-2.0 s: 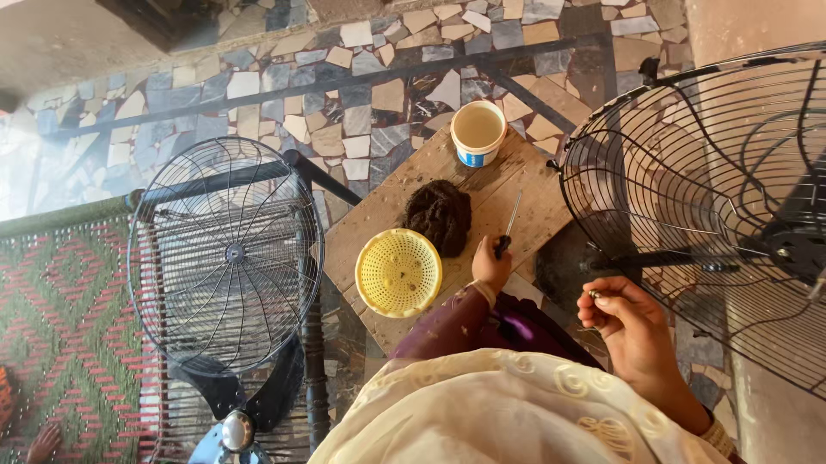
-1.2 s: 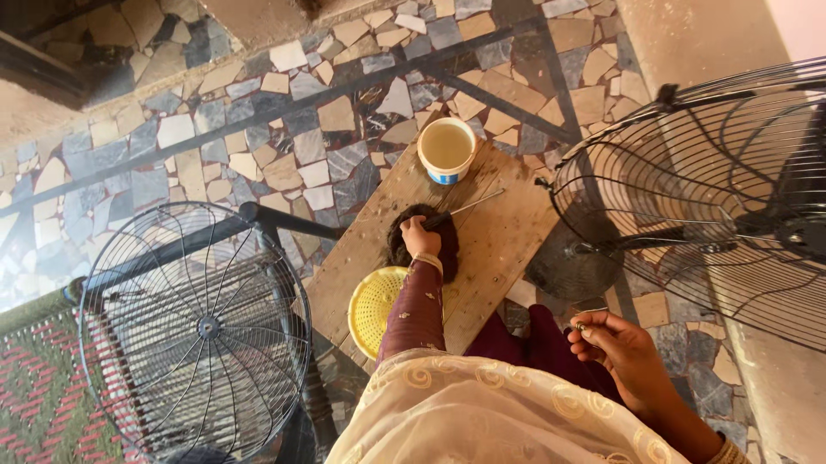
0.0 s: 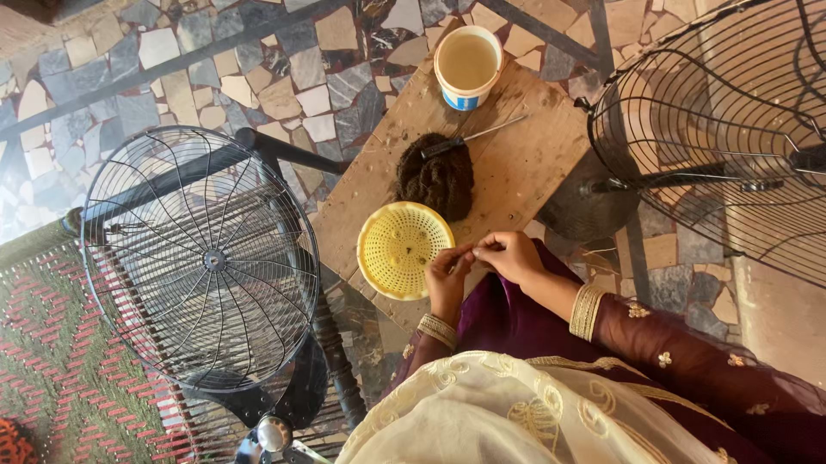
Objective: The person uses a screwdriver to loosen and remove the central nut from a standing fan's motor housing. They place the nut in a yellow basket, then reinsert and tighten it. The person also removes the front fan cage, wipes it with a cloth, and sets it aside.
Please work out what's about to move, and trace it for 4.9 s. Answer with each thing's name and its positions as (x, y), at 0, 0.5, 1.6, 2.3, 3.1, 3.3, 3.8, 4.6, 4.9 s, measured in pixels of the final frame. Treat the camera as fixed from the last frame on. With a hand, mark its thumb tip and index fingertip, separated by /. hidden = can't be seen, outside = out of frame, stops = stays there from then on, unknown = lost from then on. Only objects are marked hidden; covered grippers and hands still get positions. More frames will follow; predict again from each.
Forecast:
black-handled screwdriver: (470, 138) (470, 138) (470, 138) (480, 189) (797, 322) outside outside outside outside
left hand: (470, 251)/(469, 242) (472, 249)/(471, 238) (439, 171)/(432, 159) (433, 197)/(438, 180) (671, 311)/(668, 295) (737, 341)/(731, 311) (747, 326)/(745, 310) (742, 313)/(740, 302) (756, 333)/(745, 307)
right hand: (477, 248)/(477, 250) (483, 250)/(475, 245) (531, 265)/(530, 259) (557, 256)/(550, 251) (715, 260)/(693, 258) (776, 265)/(753, 256) (794, 257)/(773, 254) (795, 247)/(780, 249) (791, 244)/(779, 249)

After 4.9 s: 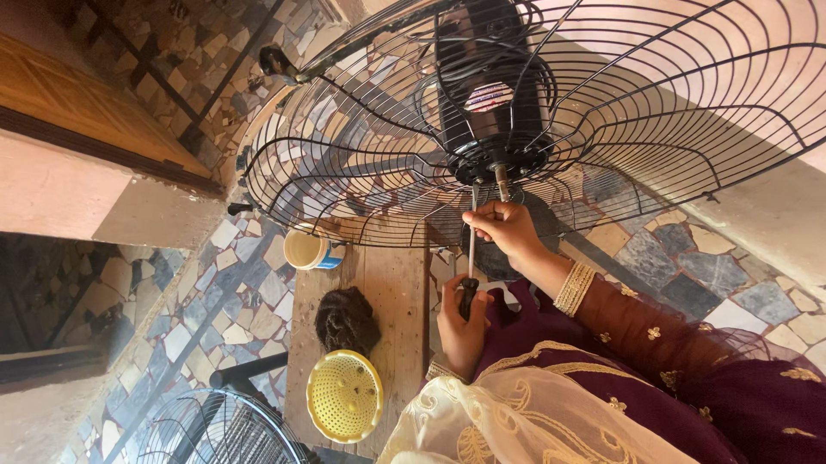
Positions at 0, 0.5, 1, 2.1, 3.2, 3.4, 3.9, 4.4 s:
black-handled screwdriver: (471, 258) (470, 260) (458, 258) (449, 257) (465, 264) (469, 263) stops
small metal screw: (475, 182) (474, 183) (464, 185) stops
left hand: (482, 295)/(469, 279) (479, 290)/(464, 277) (464, 289)/(452, 277) (453, 289)/(440, 277) (468, 290)/(471, 282) (474, 289)/(477, 282) (485, 281)/(478, 278) (486, 282)/(479, 278)
right hand: (468, 217)/(471, 222) (466, 217)/(471, 223) (475, 204)/(462, 207) (474, 184)/(456, 187) (466, 186)/(458, 187) (468, 183)/(464, 185) (477, 181)/(471, 178) (478, 188)/(464, 188)

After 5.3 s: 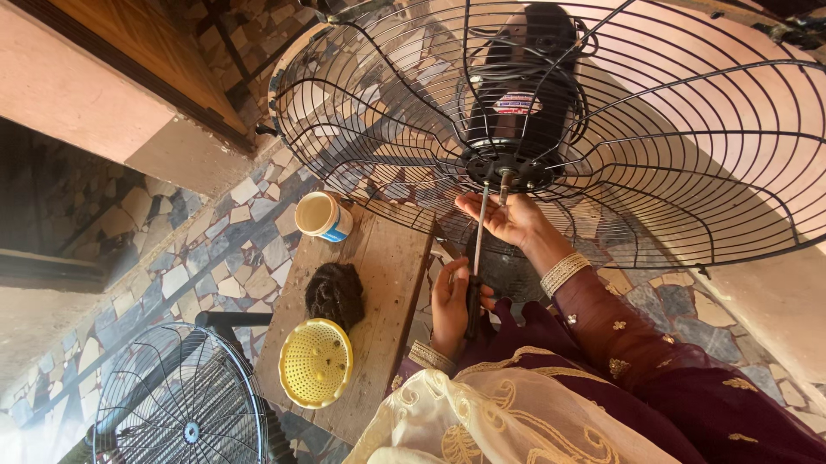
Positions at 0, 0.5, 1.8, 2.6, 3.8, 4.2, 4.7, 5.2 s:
left hand: (466, 274)/(472, 269) (481, 278)/(476, 274) (472, 279)/(455, 275) (477, 279)/(468, 269) (468, 281)/(473, 281) (476, 281)/(466, 279) (469, 280)/(472, 280) (466, 280)/(481, 276)

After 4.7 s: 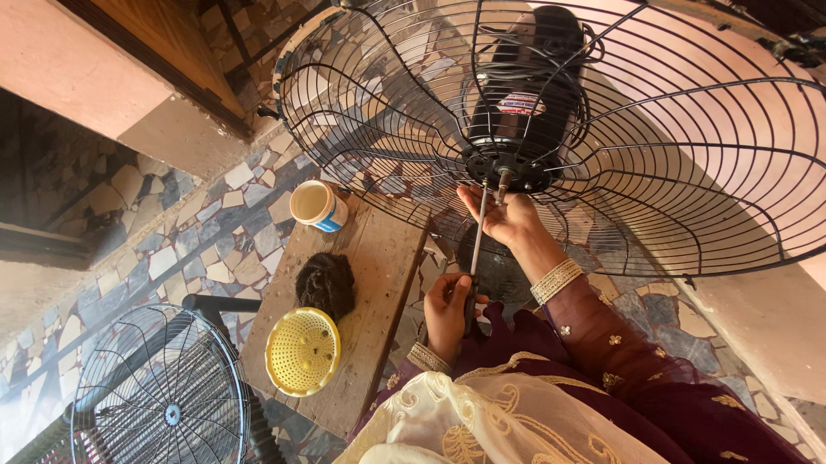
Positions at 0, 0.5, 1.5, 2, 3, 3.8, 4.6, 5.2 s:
black-handled screwdriver: (476, 255) (473, 260) (459, 259) (446, 267) (397, 259) stops
small metal screw: (485, 182) (483, 184) (482, 197) (495, 208) hidden (394, 260) (380, 294) (366, 330)
left hand: (465, 277)/(468, 277) (462, 277)/(476, 274) (450, 272)/(461, 273) (440, 280)/(449, 281) (368, 264)/(364, 258) (384, 258)/(383, 251) (394, 285)/(394, 283) (360, 339)/(353, 332)
right hand: (494, 187)/(473, 187) (494, 187)/(476, 187) (497, 194)/(482, 192) (501, 206)/(493, 208) (425, 237)/(420, 240) (405, 258)/(400, 262) (430, 280)/(430, 277) (372, 339)/(366, 323)

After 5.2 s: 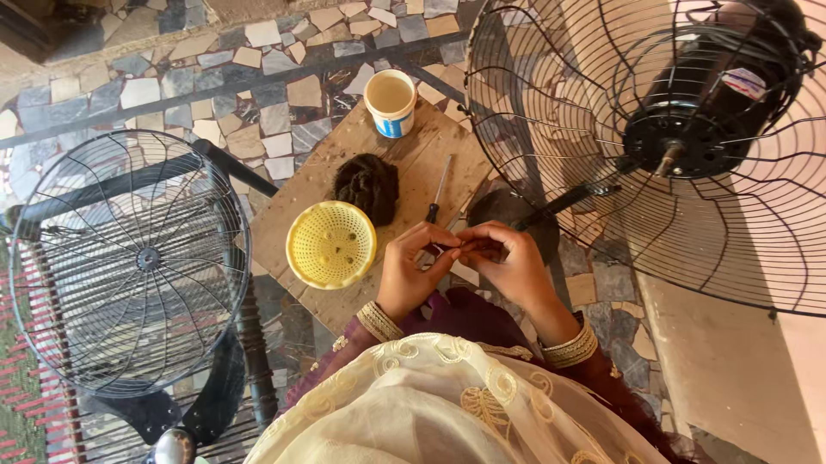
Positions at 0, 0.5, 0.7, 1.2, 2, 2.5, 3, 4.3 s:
black-handled screwdriver: (438, 196) (438, 196) (438, 196) (438, 196) (438, 196) (438, 196) (438, 196) (522, 232)
small metal screw: (462, 246) (362, 255) (337, 253) (324, 236) (316, 210) hidden hidden hidden
left hand: (458, 253)/(454, 243) (353, 261)/(351, 250) (329, 260)/(324, 249) (316, 238)/(314, 233) (325, 210)/(322, 210) (324, 195)/(327, 201) (392, 209)/(393, 199) (513, 252)/(501, 248)
right hand: (461, 257)/(459, 240) (367, 259)/(370, 249) (349, 256)/(349, 248) (337, 243)/(339, 231) (373, 234)/(374, 233) (411, 240)/(409, 242) (411, 248)/(411, 249) (559, 206)/(551, 196)

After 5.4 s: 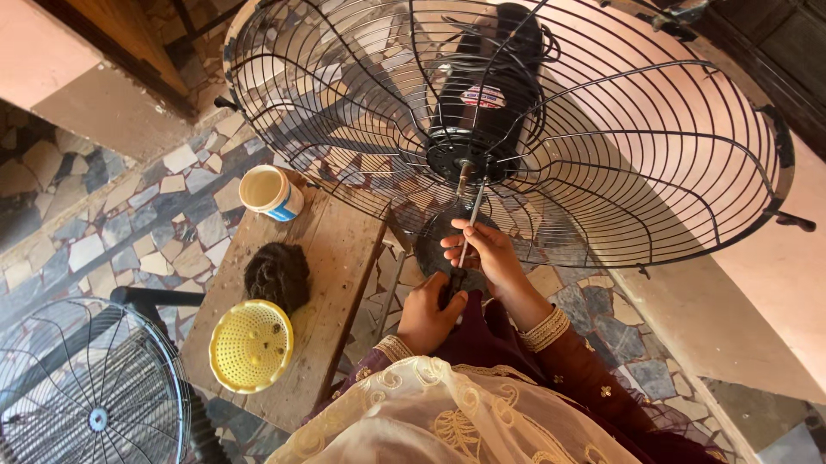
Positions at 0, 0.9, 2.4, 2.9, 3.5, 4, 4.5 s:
left hand: (463, 295)/(447, 296) (459, 292)/(444, 284) (451, 288)/(442, 275) (451, 291)/(442, 274) (454, 289)/(445, 276) (461, 284)/(452, 278) (472, 287)/(454, 280)
right hand: (470, 228)/(455, 223) (466, 229)/(452, 228) (505, 201)/(487, 196) (498, 205)/(483, 202) (497, 208)/(486, 204) (497, 209)/(484, 203) (503, 199)/(483, 196)

